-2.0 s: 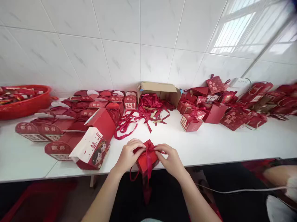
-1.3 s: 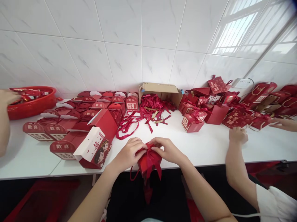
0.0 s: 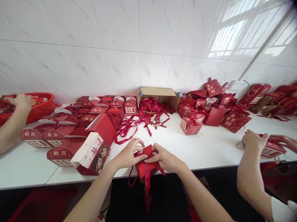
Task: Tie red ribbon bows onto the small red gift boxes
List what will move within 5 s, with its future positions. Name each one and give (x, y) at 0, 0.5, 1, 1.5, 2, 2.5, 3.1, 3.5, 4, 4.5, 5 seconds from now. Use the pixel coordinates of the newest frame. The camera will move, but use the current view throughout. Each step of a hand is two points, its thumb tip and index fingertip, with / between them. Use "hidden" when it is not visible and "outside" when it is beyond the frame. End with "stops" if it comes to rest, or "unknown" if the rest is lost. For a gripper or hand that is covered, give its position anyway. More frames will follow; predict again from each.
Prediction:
red hexagonal gift box with ribbon bow and round emblem: (147, 163) (147, 166) (146, 165) (147, 166) (148, 165) (170, 130) (208, 124) (207, 129) stops
gold strap handle: hidden hidden hidden hidden hidden hidden (158, 123) (153, 122) (153, 144) (145, 169) (146, 193)
left hand: (147, 156)/(139, 159) (148, 152)/(146, 156) (148, 158)/(147, 155) (147, 156)/(147, 158) (147, 158)/(145, 160) (138, 157)/(130, 140) (138, 169)/(146, 156) (137, 170)/(147, 159) (138, 153)/(141, 154) (145, 163)/(148, 163) (141, 173)/(145, 176)
right hand: (153, 158)/(144, 163) (153, 152)/(154, 151) (155, 150)/(154, 145) (154, 150)/(157, 154) (157, 152)/(157, 152) (166, 136)/(179, 123) (197, 124)/(211, 120) (153, 126)/(153, 124) (157, 140)/(157, 142) (151, 165)/(149, 164) (145, 180)/(147, 178)

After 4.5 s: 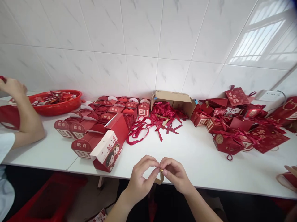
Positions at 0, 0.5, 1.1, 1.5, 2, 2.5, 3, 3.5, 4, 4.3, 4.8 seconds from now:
gold strap handle: (160, 176) (159, 203) (169, 210) (155, 205) (162, 170) (161, 170) (161, 168) (159, 162) (160, 172) (171, 182) (173, 188)
red gift box with white top and cartoon couple: (107, 152) (107, 152) (107, 152) (139, 168) (159, 170) (159, 169) (158, 170) (162, 168) (169, 194) (174, 194) (175, 188)
left hand: (157, 169)/(161, 169) (153, 178)/(156, 183) (109, 157)/(75, 150) (130, 165)/(128, 158) (153, 161)/(156, 160) (154, 161)/(156, 160) (154, 164)/(155, 161) (154, 165)/(151, 160) (153, 165)/(147, 144) (164, 181)/(171, 175) (172, 179)/(174, 177)
right hand: (164, 173)/(162, 171) (157, 187)/(158, 186) (170, 187)/(169, 184) (162, 194)/(162, 194) (163, 166)/(163, 168) (161, 165)/(159, 165) (162, 162)/(164, 158) (170, 159)/(173, 155) (173, 187)/(178, 183) (179, 186)/(185, 185) (180, 187)/(187, 188)

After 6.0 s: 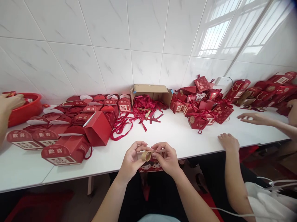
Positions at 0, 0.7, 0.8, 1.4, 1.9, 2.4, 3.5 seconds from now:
gold strap handle: (147, 156) (142, 158) (144, 157) (158, 153) (155, 123) stops
red gift box with white top and cartoon couple: (151, 163) (149, 163) (150, 163) (163, 155) (162, 128) stops
small red gift box with ribbon bow: (177, 106) (177, 106) (177, 106) (177, 106) (177, 106) (173, 105) (154, 106)
left hand: (150, 156)/(146, 146) (146, 158)/(143, 149) (147, 160)/(145, 149) (161, 157)/(156, 146) (157, 124)/(149, 115) (157, 125)/(153, 123) (159, 131)/(156, 126)
right hand: (153, 153)/(157, 152) (152, 155)/(155, 155) (153, 156)/(156, 155) (163, 152)/(168, 153) (168, 106)/(170, 102) (170, 107)/(171, 102) (176, 105)/(177, 104)

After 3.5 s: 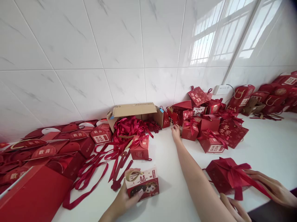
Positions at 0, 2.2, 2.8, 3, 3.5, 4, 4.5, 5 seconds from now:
gold strap handle: (133, 176) (157, 131) (154, 127) stops
red gift box with white top and cartoon couple: (143, 184) (160, 142) (157, 136) stops
red wedding-couple gift box with gold handle: (174, 119) (180, 137) (175, 134) (174, 134) (174, 130) stops
red gift box with bow and double-happiness label: (212, 142) (212, 142) (212, 142) (212, 142) (212, 142) (212, 142) (239, 159) (238, 158)
red hexagonal gift box with ribbon bow: (190, 130) (190, 130) (190, 130) (190, 130) (190, 130) (197, 131) (221, 142) (213, 140)
left hand: (142, 189)/(141, 173) (152, 149)/(150, 147) (152, 146)/(150, 144) (152, 146)/(150, 143) (154, 147)/(151, 141) (151, 149)/(150, 147) (152, 151)/(151, 149) (148, 156)/(152, 150)
right hand: (171, 126)/(173, 124) (186, 141)/(188, 140) (181, 142)/(182, 141) (179, 142)/(181, 140) (182, 137)/(183, 134) (189, 134)/(192, 129) (202, 135)/(203, 125) (189, 122)/(191, 117)

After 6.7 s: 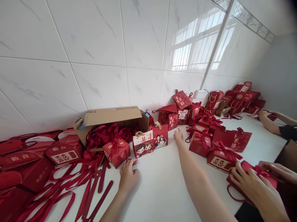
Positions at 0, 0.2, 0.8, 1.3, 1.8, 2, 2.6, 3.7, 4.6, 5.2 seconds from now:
gold strap handle: (140, 134) (140, 134) (146, 138) (166, 129) (177, 124) stops
red gift box with white top and cartoon couple: (143, 144) (143, 144) (149, 142) (167, 137) (179, 133) stops
small red gift box with ribbon bow: (117, 152) (117, 152) (117, 152) (117, 152) (117, 152) (117, 152) (117, 152) (117, 152) (117, 152) (129, 175)
red wedding-couple gift box with gold handle: (160, 137) (160, 137) (160, 137) (179, 132) (192, 131) stops
red wedding-couple gift box with red handle: (151, 120) (151, 120) (151, 120) (151, 120) (151, 120) (151, 120) (156, 127) (169, 137) (160, 130) (160, 130)
left hand: (133, 172)/(137, 163) (133, 171)/(136, 160) (139, 176)/(145, 166) (139, 177)/(144, 170) stops

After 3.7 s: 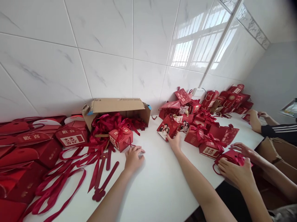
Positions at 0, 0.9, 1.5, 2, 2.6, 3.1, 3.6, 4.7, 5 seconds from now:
small red gift box with ribbon bow: (121, 138) (121, 138) (134, 156) (136, 163) (168, 133) stops
red wedding-couple gift box with red handle: (168, 128) (160, 122) stops
plain red tapered gift box: (10, 211) (10, 211) (10, 211) (10, 211) (10, 211) outside outside (78, 185) (77, 177)
dark red strap handle: (109, 158) (109, 158) (109, 158) (109, 158) (109, 158) (109, 158) hidden (112, 167) (116, 155)
right hand: (167, 135)/(173, 129) (148, 139)/(150, 133) (135, 166)/(137, 148) (140, 164)/(137, 157) (153, 157)/(167, 150) (145, 164)/(151, 151) outside/(97, 194) (98, 192)/(95, 197) (114, 172)/(106, 170)

